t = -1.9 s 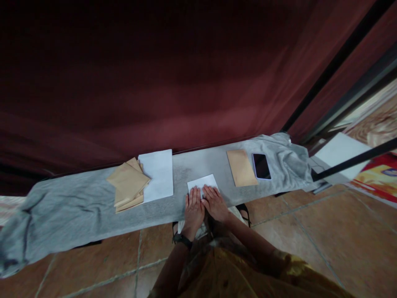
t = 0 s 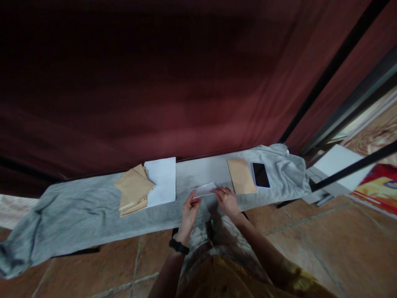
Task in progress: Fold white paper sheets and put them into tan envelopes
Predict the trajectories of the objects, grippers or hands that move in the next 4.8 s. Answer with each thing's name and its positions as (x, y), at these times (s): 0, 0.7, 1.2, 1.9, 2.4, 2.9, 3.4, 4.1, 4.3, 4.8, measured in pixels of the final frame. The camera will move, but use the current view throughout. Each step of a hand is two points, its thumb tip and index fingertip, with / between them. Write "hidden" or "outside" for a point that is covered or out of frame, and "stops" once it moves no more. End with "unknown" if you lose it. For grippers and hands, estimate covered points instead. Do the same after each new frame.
left hand: (199, 200)/(196, 192) (198, 196)/(199, 200) (194, 199)/(191, 196) (212, 212)/(205, 200) (206, 215)/(197, 202) (201, 210)/(199, 198) (204, 202)/(202, 191) (198, 201)/(194, 190) (198, 201)/(194, 191) (205, 200)/(206, 189)
right hand: (217, 194)/(213, 191) (218, 184)/(214, 176) (209, 206)/(206, 196) (214, 210)/(209, 199) (219, 210)/(218, 198) (211, 205)/(210, 195) (209, 200)/(208, 189) (216, 197)/(218, 186) (217, 196)/(219, 185) (206, 196)/(204, 189)

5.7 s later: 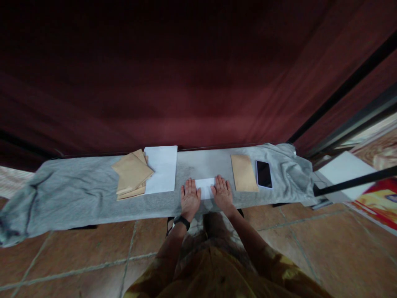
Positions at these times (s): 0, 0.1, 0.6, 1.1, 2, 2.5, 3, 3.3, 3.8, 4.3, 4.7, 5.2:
left hand: (198, 190)/(193, 181) (198, 190)/(193, 181) (198, 190)/(193, 180) (206, 200)/(201, 188) (215, 207)/(210, 193) (204, 197)/(200, 187) (203, 192)/(202, 182) (200, 191)/(196, 181) (196, 193)/(192, 183) (205, 204)/(205, 192) (201, 202)/(197, 191) (219, 194)/(217, 183)
right hand: (214, 188)/(217, 178) (214, 188)/(217, 178) (211, 192)/(214, 181) (210, 198)/(209, 186) (215, 199)/(216, 187) (213, 195)/(215, 186) (207, 191)/(206, 182) (210, 190)/(211, 180) (215, 192)/(219, 181) (210, 207)/(209, 195) (217, 206)/(217, 193) (218, 206)/(217, 195)

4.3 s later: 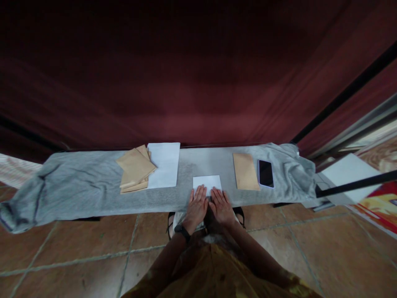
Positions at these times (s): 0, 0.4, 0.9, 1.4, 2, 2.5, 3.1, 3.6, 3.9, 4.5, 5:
left hand: (206, 200)/(206, 188) (202, 198)/(198, 187) (220, 191)/(218, 181) (210, 186)/(206, 175) (201, 188)/(199, 177) (203, 187)/(199, 177) (202, 187)/(195, 177) (197, 191)/(191, 181) (213, 203)/(213, 191) (205, 194)/(202, 184) (221, 189)/(220, 180)
right hand: (211, 204)/(210, 192) (218, 203)/(218, 191) (218, 203)/(218, 192) (217, 203)/(217, 190) (207, 189)/(207, 179) (213, 189)/(216, 178) (217, 195)/(219, 183) (217, 195)/(220, 184) (217, 195)/(220, 184) (217, 200)/(218, 188) (219, 200)/(218, 188)

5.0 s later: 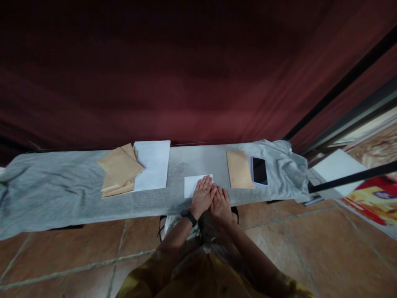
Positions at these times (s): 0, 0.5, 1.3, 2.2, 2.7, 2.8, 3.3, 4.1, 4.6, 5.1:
left hand: (214, 189)/(213, 179) (206, 185)/(202, 175) (194, 187)/(190, 176) (188, 178)/(191, 177) (193, 198)/(197, 194) (192, 200)/(198, 196) (208, 207)/(205, 191) (207, 208)/(203, 191) (203, 199)/(201, 187) (197, 190)/(193, 178)
right hand: (212, 201)/(212, 188) (210, 200)/(211, 188) (202, 188)/(203, 177) (214, 191)/(214, 182) (216, 191)/(215, 181) (209, 195)/(207, 185) (210, 198)/(209, 186) (204, 193)/(201, 185) (205, 190)/(203, 180) (204, 189)/(205, 179)

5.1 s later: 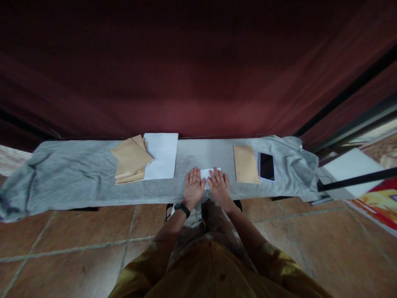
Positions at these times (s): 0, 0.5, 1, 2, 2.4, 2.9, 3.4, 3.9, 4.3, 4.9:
left hand: (203, 182)/(199, 170) (203, 181)/(197, 169) (203, 181)/(195, 169) (202, 180)/(195, 170) (201, 181)/(193, 171) (197, 183)/(192, 173) (190, 185)/(188, 176) (214, 196)/(213, 184) (207, 197)/(204, 184) (205, 198)/(202, 185)
right hand: (210, 181)/(210, 172) (214, 181)/(218, 170) (217, 181)/(221, 171) (209, 185)/(210, 175) (215, 186)/(217, 175) stops

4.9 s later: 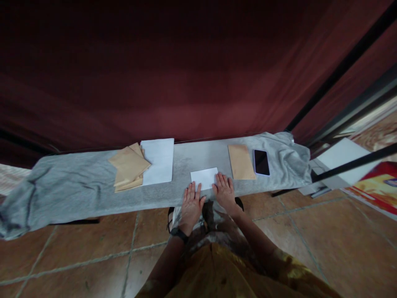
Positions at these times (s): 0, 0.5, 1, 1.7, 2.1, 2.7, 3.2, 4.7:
left hand: (204, 198)/(200, 186) (201, 198)/(202, 186) (202, 197)/(198, 186) (215, 190)/(211, 178) (209, 186)/(204, 175) (203, 184)/(202, 174) (198, 183)/(193, 173) (203, 186)/(203, 176)
right hand: (215, 186)/(216, 175) (206, 196)/(205, 185) (216, 193)/(216, 181) (217, 193)/(217, 182) (217, 191)/(217, 181) (207, 182)/(206, 173) (211, 179)/(213, 170) (206, 183)/(204, 175)

